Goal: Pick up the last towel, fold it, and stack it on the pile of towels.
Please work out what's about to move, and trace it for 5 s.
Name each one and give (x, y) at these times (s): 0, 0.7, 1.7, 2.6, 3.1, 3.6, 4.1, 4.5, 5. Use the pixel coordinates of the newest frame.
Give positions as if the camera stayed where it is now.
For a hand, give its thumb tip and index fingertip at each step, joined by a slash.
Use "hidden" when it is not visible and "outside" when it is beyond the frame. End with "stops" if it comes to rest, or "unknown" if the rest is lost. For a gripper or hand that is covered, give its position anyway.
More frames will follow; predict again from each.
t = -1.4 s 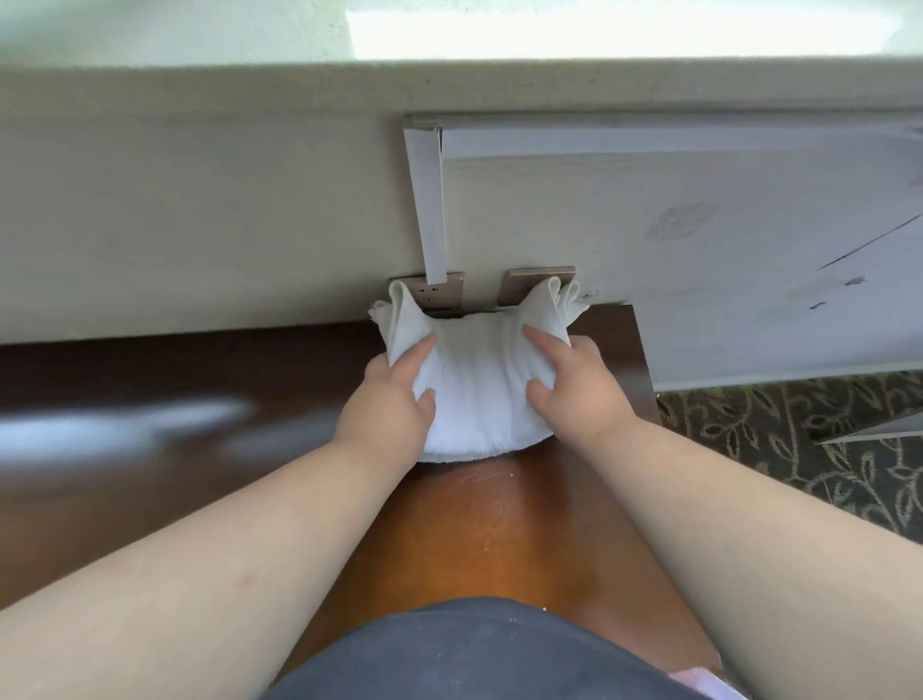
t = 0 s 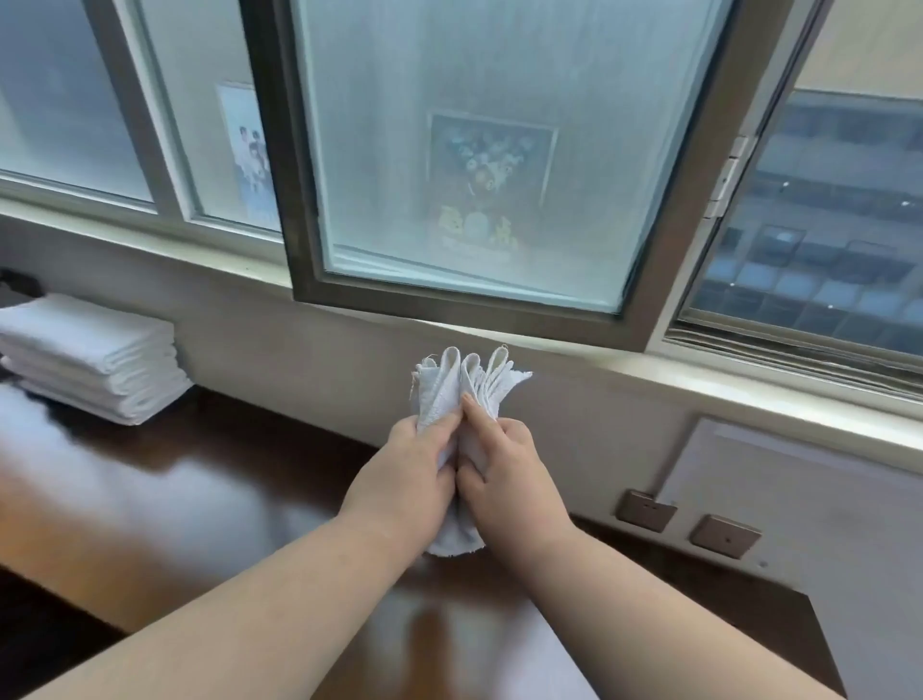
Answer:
white folded towel: (459, 447) outside outside outside (26, 274) (63, 313) (62, 303) (77, 320) (71, 323)
left hand: (457, 451)/(464, 395) outside outside outside outside/(9, 233) (29, 290)/(47, 283) (35, 281)/(50, 272) (48, 295)/(51, 295) (53, 287)/(57, 303)
right hand: (466, 458)/(462, 389) outside outside (74, 275)/(81, 250) (69, 291)/(90, 265) (105, 313)/(145, 332) (110, 294)/(130, 304) (131, 320)/(147, 330) (124, 332)/(141, 342)

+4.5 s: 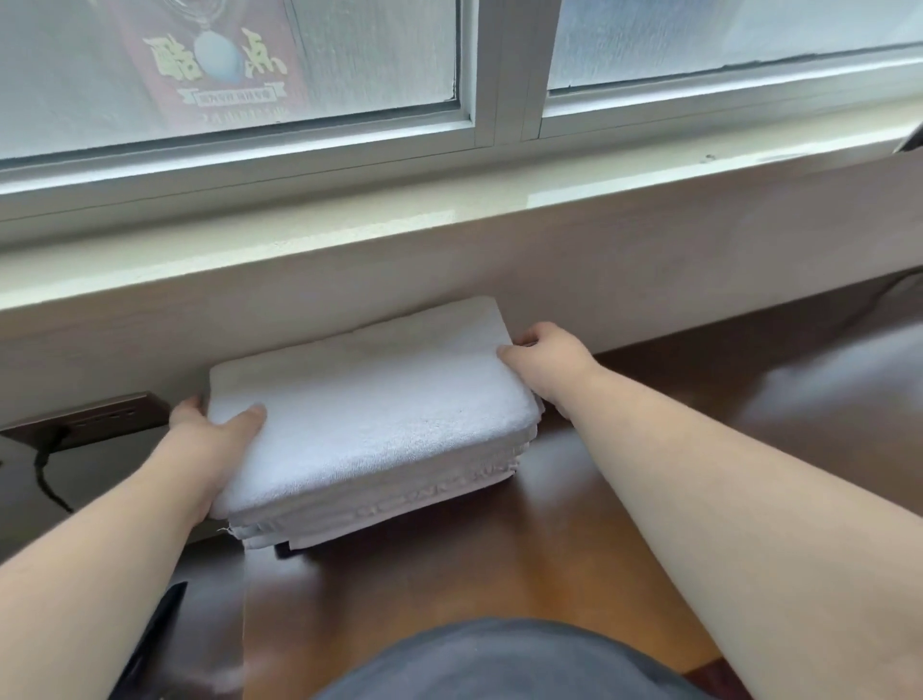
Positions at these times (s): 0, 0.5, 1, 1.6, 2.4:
left hand: (262, 405)/(213, 406) (247, 386)/(241, 411) (250, 397)/(228, 378) (348, 450)/(339, 406) (370, 469)/(370, 427)
right hand: (498, 345)/(513, 346) (514, 367)/(523, 367) (485, 320)/(491, 322) (491, 338)/(516, 348) (471, 361)/(465, 313)

